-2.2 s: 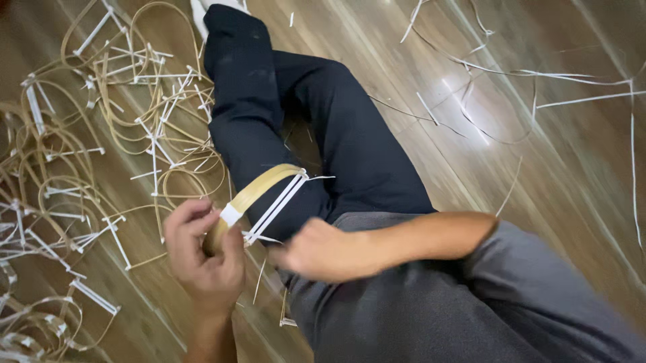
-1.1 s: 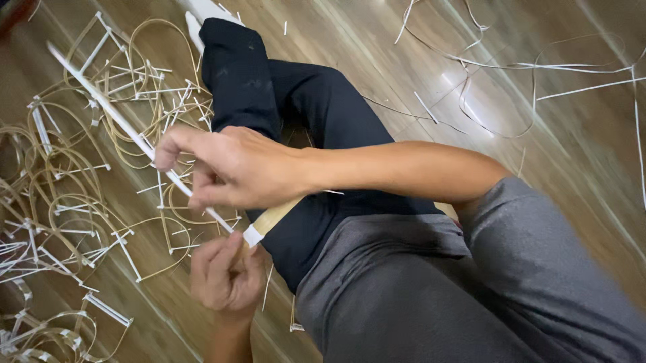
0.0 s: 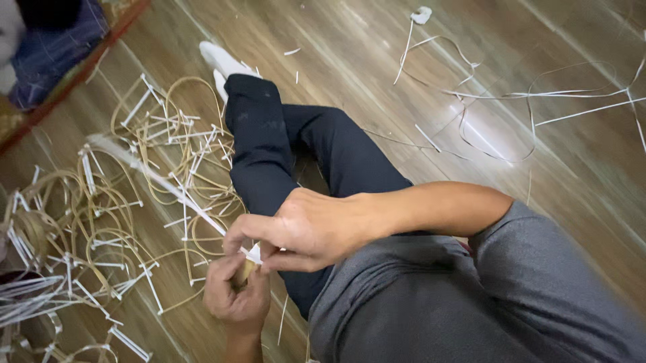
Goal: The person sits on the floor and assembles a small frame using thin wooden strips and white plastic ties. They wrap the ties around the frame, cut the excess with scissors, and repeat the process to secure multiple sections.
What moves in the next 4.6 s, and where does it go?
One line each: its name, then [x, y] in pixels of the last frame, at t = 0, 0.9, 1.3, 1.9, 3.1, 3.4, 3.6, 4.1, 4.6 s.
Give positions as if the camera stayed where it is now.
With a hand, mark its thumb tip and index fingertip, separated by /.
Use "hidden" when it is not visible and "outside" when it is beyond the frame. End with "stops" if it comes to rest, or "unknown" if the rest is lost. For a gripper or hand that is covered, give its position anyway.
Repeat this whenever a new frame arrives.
curved wooden frame with white crossbars: [247, 264] [257, 219] [253, 239] [266, 216] [256, 229] [263, 225] [262, 218] stops
long white plastic strip: [187, 202] [322, 262] [324, 249] [287, 228] [305, 242] [266, 249] [231, 210] [242, 230] [239, 229]
left hand: [263, 261]/[239, 257] [242, 237]/[232, 232] [257, 237]/[245, 232] [253, 232]/[240, 227] [245, 247]/[228, 240] [252, 242]/[235, 235] [253, 239]/[235, 235] [256, 238]/[240, 234] [258, 237]/[240, 233]
right hand: [266, 270]/[232, 245] [335, 168]/[308, 122] [268, 246]/[251, 218] [320, 232]/[305, 216] [358, 239]/[326, 212] [319, 237]/[293, 213] [262, 228]/[255, 207] [269, 225]/[256, 215] [271, 230]/[256, 217]

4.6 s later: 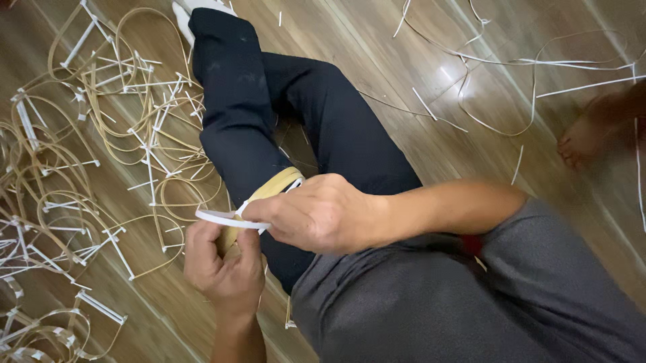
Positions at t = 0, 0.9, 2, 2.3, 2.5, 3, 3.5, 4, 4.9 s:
curved wooden frame with white crossbars: [258, 198] [263, 199] [255, 246] [276, 243] [277, 239] [258, 251] [264, 233] [273, 233] [264, 242]
long white plastic strip: [230, 221] [232, 223] [258, 264] [237, 178] [230, 198] [268, 121] [272, 285] [326, 293] [157, 179]
left hand: [250, 219]/[229, 216] [250, 224]/[228, 217] [258, 252]/[237, 240] [256, 262]/[241, 249] [255, 255]/[244, 248] [253, 254]/[246, 251] [245, 244]/[247, 234] [275, 243]/[253, 230] [273, 243]/[243, 224]
right hand: [269, 218]/[252, 208] [266, 220]/[245, 204] [252, 233]/[229, 214] [275, 32]/[282, 29] [265, 168]/[260, 131] [269, 235]/[257, 196] [293, 252]/[283, 240] [295, 247]/[293, 248] [248, 230]/[236, 200]

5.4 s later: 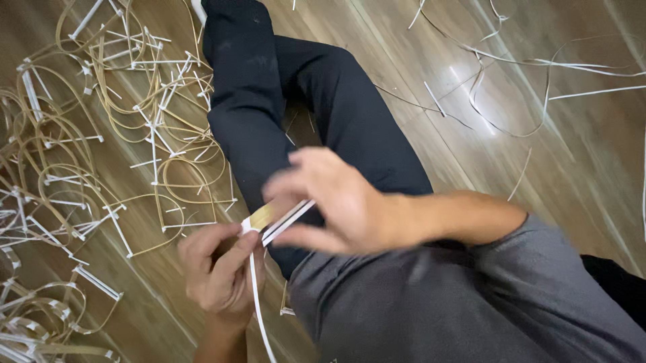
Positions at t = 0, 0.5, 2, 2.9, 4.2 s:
curved wooden frame with white crossbars: [262, 218] [268, 220] [246, 238] [254, 247] [249, 262]
long white plastic strip: [255, 297] [265, 300] [232, 287] [275, 281] [200, 233]
left hand: [262, 232]/[253, 229] [267, 244]/[259, 242] [250, 259]/[244, 268] [257, 279]/[254, 277] [158, 229]/[176, 229]
right hand: [283, 245]/[274, 204] [272, 235]/[256, 199] [262, 238]/[249, 216] [265, 254]/[252, 237] [275, 246]/[271, 244]

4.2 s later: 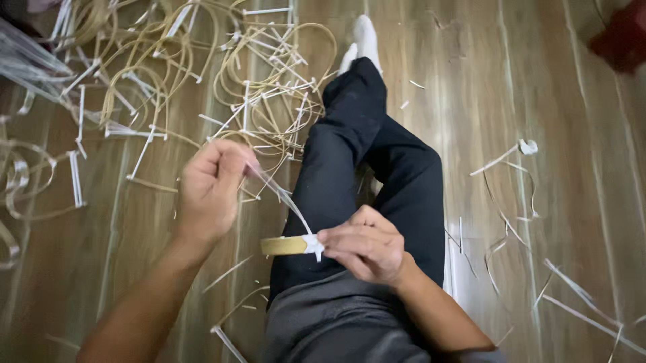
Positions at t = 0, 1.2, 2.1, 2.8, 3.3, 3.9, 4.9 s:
curved wooden frame with white crossbars: [301, 245] [336, 218] [330, 236] [333, 237] [235, 205] [286, 260] [273, 264]
long white plastic strip: [283, 197] [279, 278] [303, 301] [313, 292] [262, 164] [366, 268] [359, 299]
left hand: [261, 170]/[271, 180] [317, 233]/[320, 219] [302, 241]/[299, 252] [315, 250]/[317, 233] [214, 138]/[229, 138] [342, 224]/[346, 203] [355, 281]/[356, 278]
right hand: [326, 249]/[332, 245] [354, 232]/[355, 218] [299, 260]/[295, 280] [308, 255]/[310, 272] [406, 234]/[394, 222] [352, 235]/[343, 220] [346, 249]/[333, 234]

